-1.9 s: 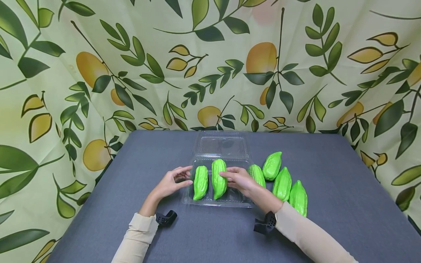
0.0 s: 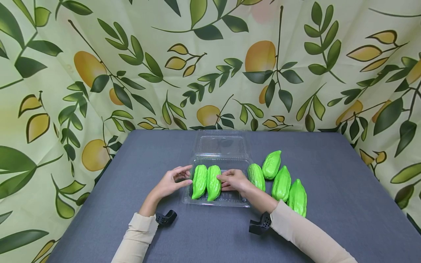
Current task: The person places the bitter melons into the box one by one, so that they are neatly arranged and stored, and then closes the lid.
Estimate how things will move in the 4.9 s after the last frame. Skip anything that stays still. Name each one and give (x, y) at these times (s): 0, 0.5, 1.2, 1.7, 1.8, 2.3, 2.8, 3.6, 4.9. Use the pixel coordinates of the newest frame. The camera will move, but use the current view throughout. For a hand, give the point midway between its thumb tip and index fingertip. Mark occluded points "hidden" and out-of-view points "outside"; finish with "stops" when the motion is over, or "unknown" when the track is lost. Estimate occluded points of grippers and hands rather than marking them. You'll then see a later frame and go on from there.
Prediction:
right hand: (221, 178) (223, 179) (223, 180) (228, 177) (229, 177) (237, 178) (253, 180) (279, 175) (312, 183)

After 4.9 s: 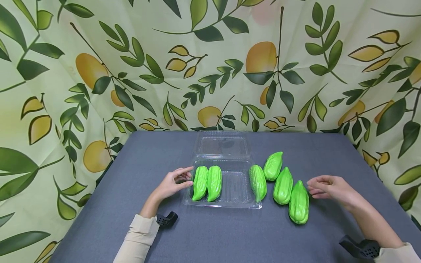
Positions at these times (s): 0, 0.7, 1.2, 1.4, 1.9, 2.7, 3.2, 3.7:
green bitter melon: (299, 202) (299, 202) (299, 202) (299, 202) (298, 203) (299, 203) (301, 200) (298, 193)
right hand: (314, 184) (315, 194) (309, 194) (308, 194) (305, 196) (307, 193) (308, 190) (305, 184)

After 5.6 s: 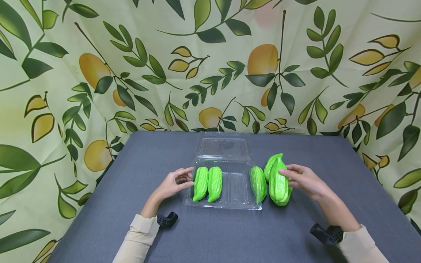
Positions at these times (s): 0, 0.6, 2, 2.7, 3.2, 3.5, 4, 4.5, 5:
green bitter melon: (279, 182) (273, 180) (257, 182) (250, 182) (243, 183) (240, 183) (235, 182) (231, 183) (230, 184)
right hand: (286, 170) (279, 171) (262, 172) (254, 172) (246, 174) (242, 174) (238, 173) (234, 173) (231, 176)

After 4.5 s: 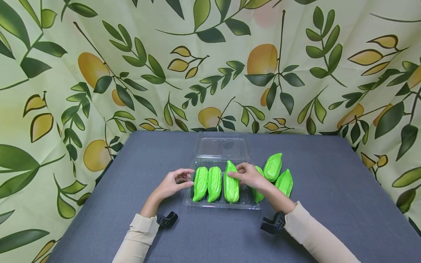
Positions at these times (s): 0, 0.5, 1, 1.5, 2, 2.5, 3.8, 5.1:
right hand: (234, 173) (231, 175) (231, 176) (233, 179) (235, 185) (238, 183) (281, 174) (296, 182)

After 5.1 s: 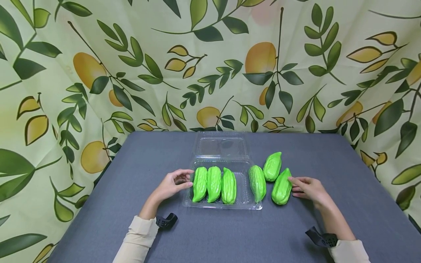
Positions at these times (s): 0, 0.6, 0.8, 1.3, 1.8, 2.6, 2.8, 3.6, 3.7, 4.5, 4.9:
green bitter melon: (282, 187) (282, 187) (282, 187) (282, 186) (284, 187) (284, 181) (284, 179) (282, 177) (282, 177) (272, 178) (267, 178)
right hand: (295, 181) (292, 180) (292, 181) (290, 182) (291, 183) (293, 177) (292, 175) (290, 172) (289, 172) (277, 171) (271, 170)

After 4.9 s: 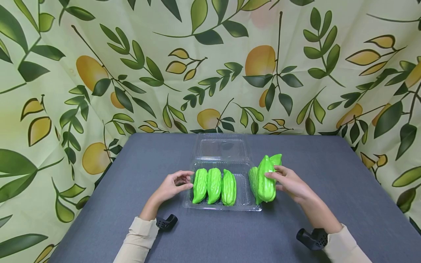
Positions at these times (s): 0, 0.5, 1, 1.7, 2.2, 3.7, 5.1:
green bitter melon: (266, 179) (262, 180) (257, 180) (252, 180) (250, 180) (245, 184) (244, 186)
right hand: (271, 172) (265, 172) (260, 172) (255, 172) (252, 171) (246, 177) (250, 176)

